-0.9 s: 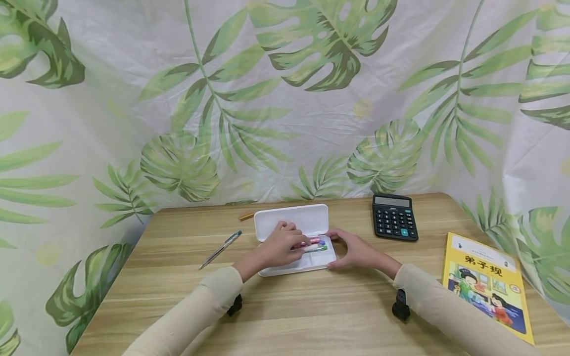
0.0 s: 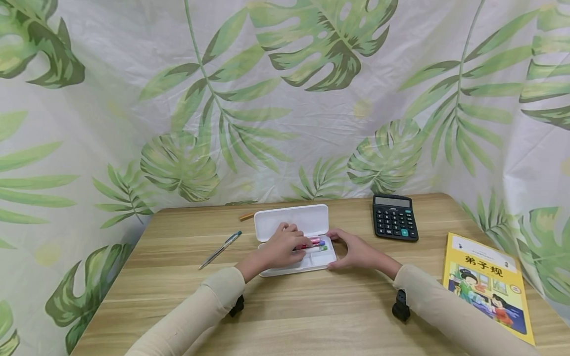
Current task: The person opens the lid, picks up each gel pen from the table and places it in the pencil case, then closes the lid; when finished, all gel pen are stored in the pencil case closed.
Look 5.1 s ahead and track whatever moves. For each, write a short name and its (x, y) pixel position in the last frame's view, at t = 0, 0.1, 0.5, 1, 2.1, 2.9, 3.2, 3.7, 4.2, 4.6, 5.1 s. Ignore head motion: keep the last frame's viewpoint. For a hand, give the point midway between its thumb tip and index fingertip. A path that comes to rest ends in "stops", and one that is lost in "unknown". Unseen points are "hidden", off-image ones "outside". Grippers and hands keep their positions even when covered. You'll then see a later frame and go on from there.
left hand: (298, 249) (298, 249) (298, 249) (293, 248) (232, 244) (217, 247) (217, 246) (218, 246) (220, 246) (221, 243) (223, 241)

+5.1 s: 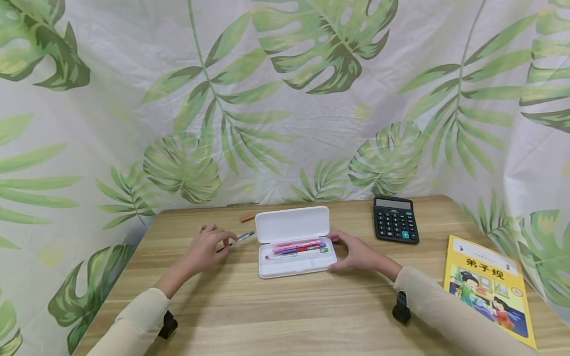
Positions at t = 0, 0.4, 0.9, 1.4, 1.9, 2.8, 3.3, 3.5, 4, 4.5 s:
clear gel pen with blue cap: (231, 244) (232, 243) (226, 236) (234, 235) (259, 236) (293, 241) stops
left hand: (225, 242) (230, 240) (219, 235) (227, 234) (252, 236) (284, 242) stops

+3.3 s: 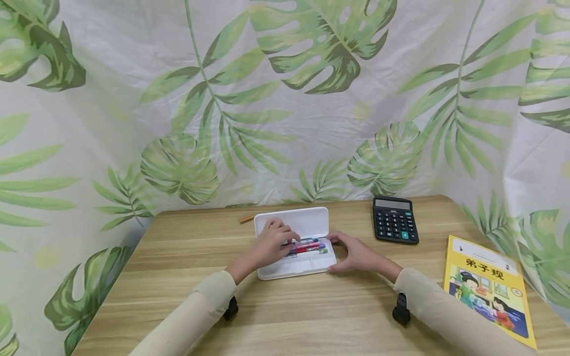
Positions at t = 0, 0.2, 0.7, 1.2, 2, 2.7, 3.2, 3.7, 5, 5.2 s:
left hand: (286, 243) (286, 243) (285, 243) (285, 243) (279, 234) (268, 213) (277, 205) (280, 209) (281, 225) (281, 227)

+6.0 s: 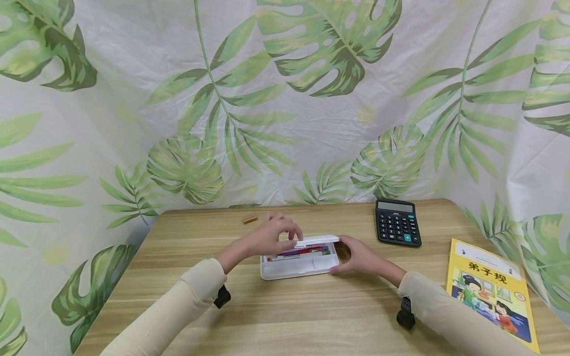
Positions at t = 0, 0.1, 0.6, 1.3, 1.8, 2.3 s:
left hand: (289, 241) (289, 242) (291, 250) (292, 264) (292, 265) unknown

